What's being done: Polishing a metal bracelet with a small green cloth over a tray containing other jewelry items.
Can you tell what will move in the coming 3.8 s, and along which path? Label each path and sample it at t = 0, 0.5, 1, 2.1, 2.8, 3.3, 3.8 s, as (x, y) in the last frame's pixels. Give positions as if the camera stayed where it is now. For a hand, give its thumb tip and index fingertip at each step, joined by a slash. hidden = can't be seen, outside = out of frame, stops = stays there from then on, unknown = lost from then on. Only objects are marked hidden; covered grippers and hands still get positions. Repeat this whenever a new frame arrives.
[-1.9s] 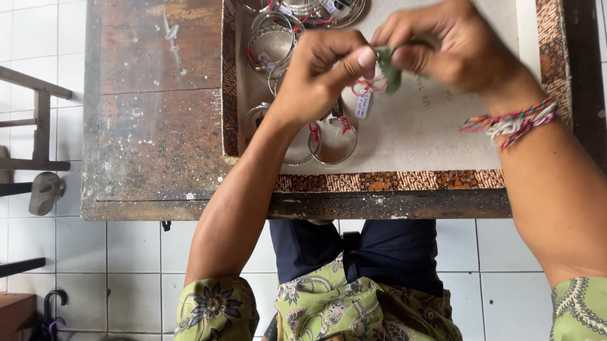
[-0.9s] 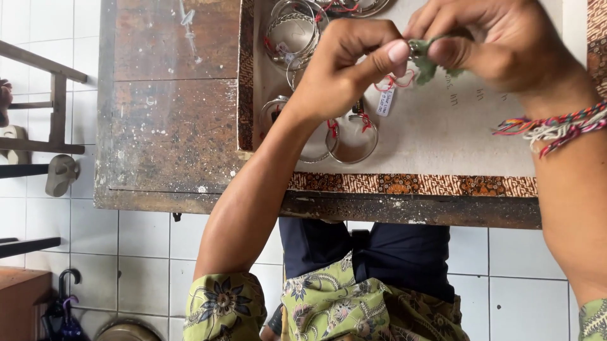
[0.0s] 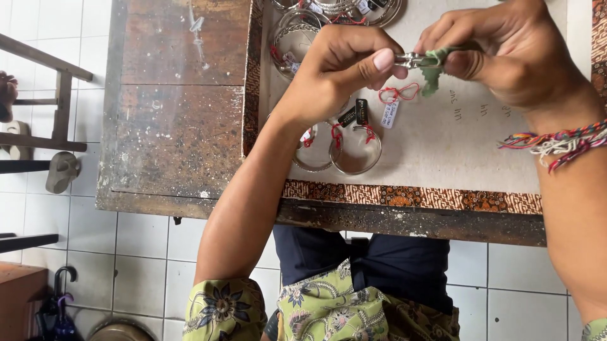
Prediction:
silver cuff bracelet: (410, 60) (407, 62) (407, 59) (406, 64) (458, 20) (411, 69) (409, 70)
small green cloth: (433, 67) (424, 71) (442, 33) (409, 76) (481, 54) (446, 77) (429, 74)
left hand: (394, 56)/(393, 82) (396, 55)/(398, 74) (395, 50)/(393, 73) (406, 56)/(395, 74) (393, 43)/(397, 75) (388, 43)/(383, 74) (412, 66)/(388, 89)
right hand: (441, 65)/(434, 69) (425, 70)/(423, 69) (450, 32)/(446, 23) (409, 70)/(407, 66) (508, 25)/(477, 37) (461, 55)/(434, 74) (428, 60)/(432, 58)

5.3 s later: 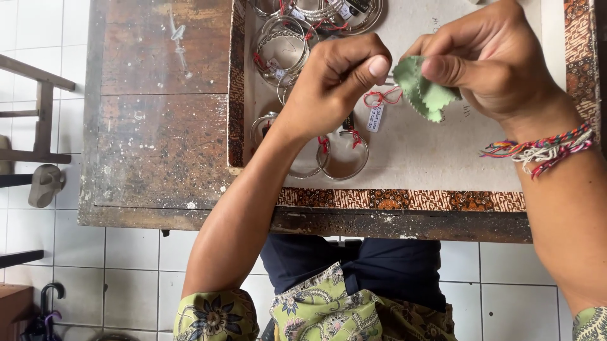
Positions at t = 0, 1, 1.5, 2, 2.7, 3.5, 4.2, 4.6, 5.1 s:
silver cuff bracelet: (391, 78) (392, 50) (394, 41) (397, 45) (393, 47) (393, 49) (392, 50) (386, 47) (379, 52)
small green cloth: (422, 87) (414, 51) (417, 22) (416, 25) (407, 26) (408, 30) (408, 32) (401, 26) (403, 49)
left hand: (387, 60)/(379, 81) (384, 56)/(373, 84) (389, 50)/(378, 83) (387, 44)/(378, 81) (388, 46)/(380, 79) (386, 48)/(384, 79) (382, 44)/(381, 80) (374, 37)/(376, 73) (369, 30)/(375, 65)
right hand: (421, 65)/(420, 77) (413, 44)/(413, 37) (398, 21)/(414, 14) (400, 23)/(413, 19) (397, 28)/(407, 22) (406, 31)/(403, 21) (401, 31)/(398, 25) (416, 23)/(401, 31) (402, 36)/(400, 22)

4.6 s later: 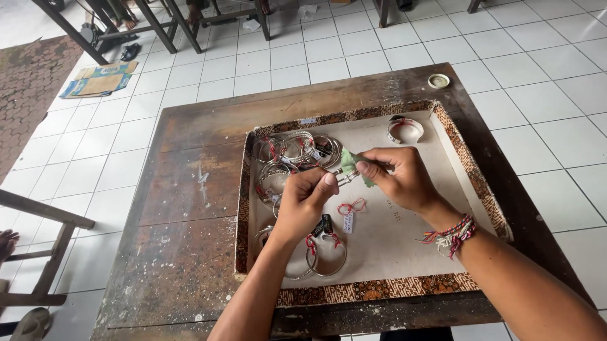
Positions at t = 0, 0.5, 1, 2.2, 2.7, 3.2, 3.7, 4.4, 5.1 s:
silver cuff bracelet: (343, 177) (340, 180) (348, 176) (340, 170) (335, 168) (345, 170) (340, 167) stops
small green cloth: (351, 164) (356, 177) (357, 171) stops
left hand: (333, 173)/(340, 193) (330, 169)/(339, 188) (350, 185)/(359, 201) (338, 175)/(347, 198) (333, 172)/(344, 195) (340, 177)/(347, 200) stops
right hand: (359, 162)/(352, 167) (353, 169)/(350, 162) (359, 163)/(358, 163) stops

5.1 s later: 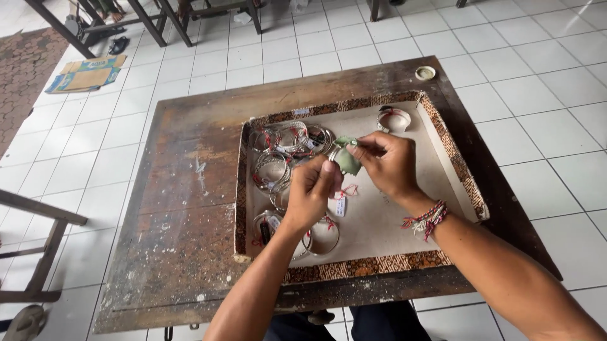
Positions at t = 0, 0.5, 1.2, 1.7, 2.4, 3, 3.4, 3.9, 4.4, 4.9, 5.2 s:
silver cuff bracelet: (334, 154) (332, 153) (341, 159) (334, 156) (328, 154) (312, 144) (327, 150) (341, 157) (343, 154) (342, 152) (333, 150)
small green cloth: (346, 156) (347, 158) (351, 156) (346, 160) (348, 162) (358, 144) (350, 157) (353, 156) (354, 155) (356, 153) (348, 152)
left hand: (333, 159)/(341, 185) (329, 158)/(339, 185) (342, 164)/(349, 187) (330, 159)/(342, 183) (326, 154)/(337, 181) (309, 148)/(326, 170) (322, 154)/(338, 164) (340, 165)/(352, 179) (343, 165)/(353, 173) (343, 166)/(352, 172) (330, 159)/(339, 163)

